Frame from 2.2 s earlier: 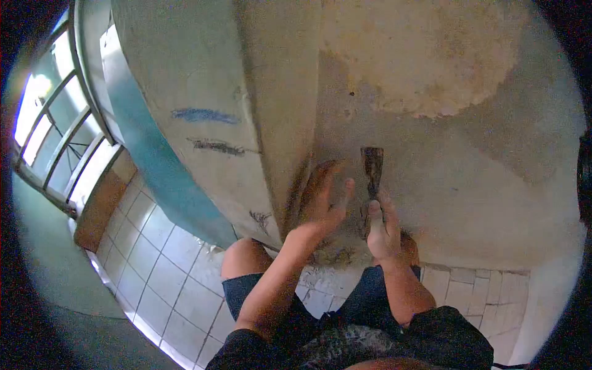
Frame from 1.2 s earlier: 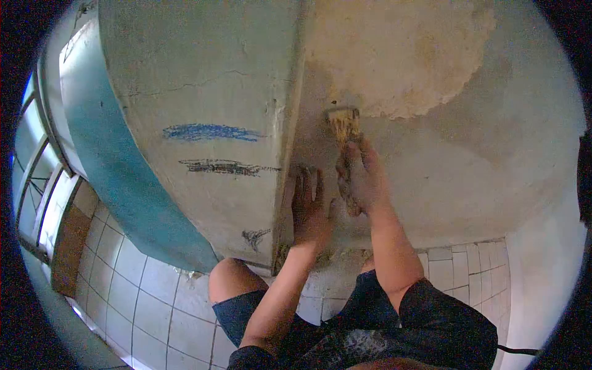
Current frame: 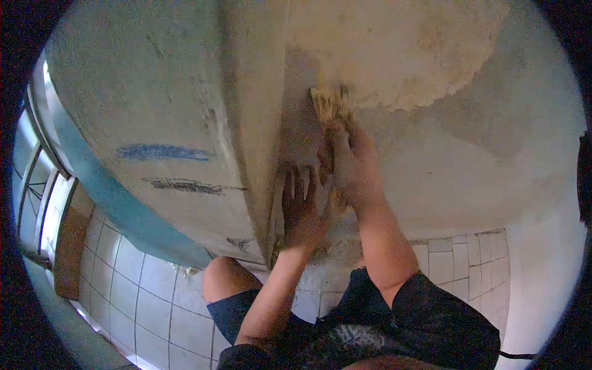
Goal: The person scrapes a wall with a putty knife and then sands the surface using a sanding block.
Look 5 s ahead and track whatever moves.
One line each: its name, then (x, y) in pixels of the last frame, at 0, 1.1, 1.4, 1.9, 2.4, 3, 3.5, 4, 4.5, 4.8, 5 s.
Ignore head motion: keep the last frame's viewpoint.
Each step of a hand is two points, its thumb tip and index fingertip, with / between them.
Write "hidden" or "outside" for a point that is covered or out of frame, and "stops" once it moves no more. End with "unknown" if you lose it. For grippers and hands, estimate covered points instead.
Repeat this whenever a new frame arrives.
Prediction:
putty knife with wooden handle: (335, 134) (329, 135) (329, 129) (327, 141) (326, 120) (324, 136) (325, 131) (323, 135) (340, 162) (336, 137) (335, 149)
right hand: (336, 121)/(334, 115) (324, 122)/(323, 119) (326, 122)/(322, 122) (324, 129)/(323, 132) (324, 116)/(328, 106) (320, 127)/(322, 122) (324, 120)/(324, 112) (319, 125)/(320, 117) (341, 162)/(342, 151) (333, 136)/(334, 126) (332, 137)/(331, 133)

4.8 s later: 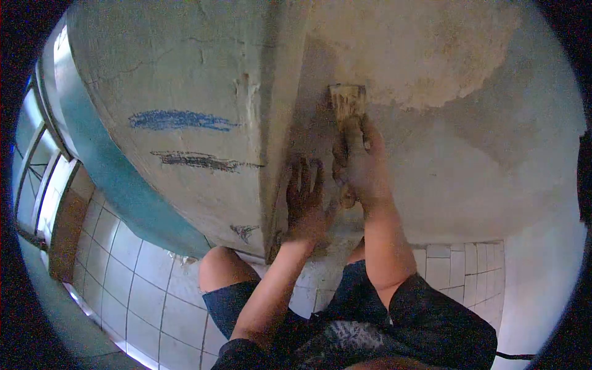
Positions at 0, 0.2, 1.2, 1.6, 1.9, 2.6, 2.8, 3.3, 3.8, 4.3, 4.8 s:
putty knife with wooden handle: (348, 132) (346, 144) (350, 136) (355, 135) (354, 128) (350, 238) (348, 240) (405, 217) (413, 39) (392, 17) (381, 12)
left hand: (335, 197)/(319, 163) (335, 195)/(319, 160) (332, 197)/(318, 159) (335, 201)/(323, 165) (334, 198)/(320, 163) (323, 206)/(317, 199) (329, 221)/(323, 216) (363, 202)/(357, 195) (344, 188)/(328, 156) (339, 188)/(322, 155) (337, 188)/(318, 154)
right hand: (345, 131)/(346, 122) (344, 132)/(343, 128) (348, 125)/(347, 124) (357, 126)/(356, 122) (353, 120)/(354, 115) (344, 237)/(347, 228) (354, 247)/(352, 240) (439, 202)/(425, 196) outside/(420, 7) outside (347, 1)/outside

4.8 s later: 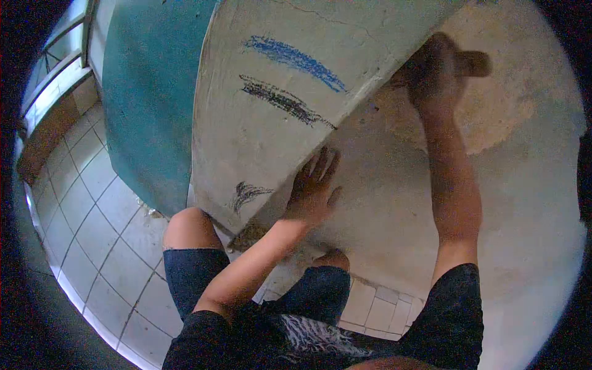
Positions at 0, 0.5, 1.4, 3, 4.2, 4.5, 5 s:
putty knife with wooden handle: (433, 68) (437, 62) (429, 78) (443, 81) (371, 208) (325, 251) (313, 248)
right hand: (415, 51)/(423, 36) (424, 43)/(426, 32) (405, 62)/(407, 59) (448, 69)/(441, 56) (363, 200)/(362, 197) (329, 246)/(323, 244) (331, 245)/(318, 238)

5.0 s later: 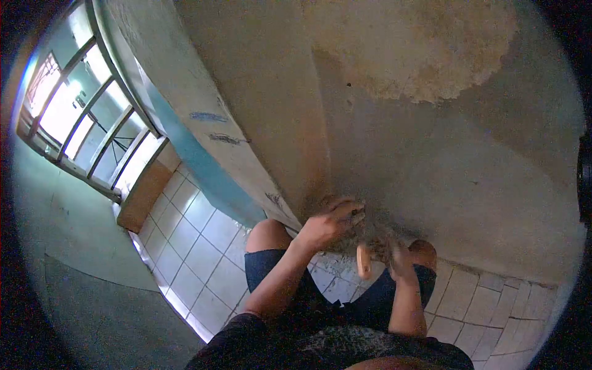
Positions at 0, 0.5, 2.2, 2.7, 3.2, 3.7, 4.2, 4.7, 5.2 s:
putty knife with wooden handle: (362, 240) (345, 124) (360, 119) (351, 116) (347, 109) (363, 127) (353, 123) (349, 110) (351, 109)
left hand: (350, 227)/(361, 218) (362, 144)/(360, 104) (388, 130)/(348, 102) (384, 121)/(341, 100) (381, 116)/(338, 93) (399, 142)/(360, 107) (392, 140)/(349, 102) (378, 122)/(338, 90) (377, 116)/(331, 86)
right hand: (383, 235)/(375, 230) (360, 156)/(365, 121) (352, 154)/(361, 120) unknown

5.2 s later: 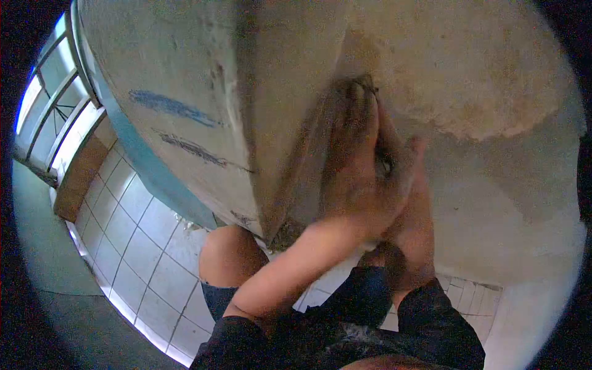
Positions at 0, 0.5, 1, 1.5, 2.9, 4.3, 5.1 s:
putty knife with wooden handle: (375, 129) (370, 126) (384, 132) (389, 129) (392, 152) (368, 155) (374, 150)
left hand: (413, 152)/(363, 96) (414, 149)/(357, 88) (421, 161)/(368, 96) (434, 166)/(367, 92) (355, 221)/(352, 209) (399, 179)/(351, 124) (414, 169)/(350, 109)
right hand: (365, 122)/(371, 94) (364, 147)/(373, 112) (387, 108)/(391, 76) (391, 185)/(394, 137) (391, 174)/(402, 143) (398, 175)/(400, 156) (420, 160)/(418, 136)

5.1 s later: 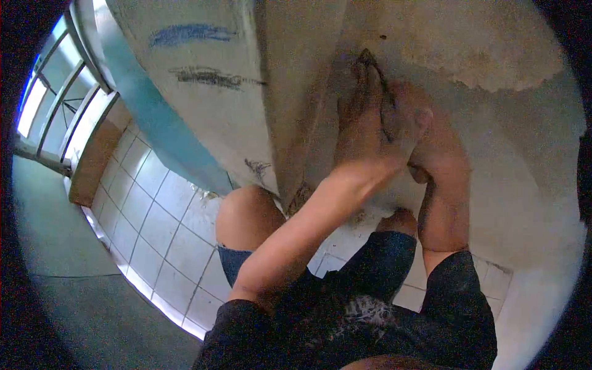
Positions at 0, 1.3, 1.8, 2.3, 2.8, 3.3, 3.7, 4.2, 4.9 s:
putty knife with wooden handle: (388, 104) (382, 96) (381, 86) (389, 78) (428, 95) (374, 133) (357, 90) (357, 86) (372, 73)
left hand: (428, 120)/(362, 61) (424, 104)/(352, 45) (431, 100)/(355, 41) (447, 95)/(362, 29) (438, 106)/(406, 61) (380, 155)/(372, 145) (335, 214)/(333, 207) (329, 213)/(334, 199) (324, 211)/(331, 203)
right hand: (434, 116)/(432, 95) (384, 92)/(388, 52) (381, 78)/(386, 32) (379, 80)/(384, 37) (420, 85)/(425, 73) (377, 140)/(375, 134) (359, 93)/(354, 92) (359, 84)/(357, 82) (372, 72)/(367, 70)

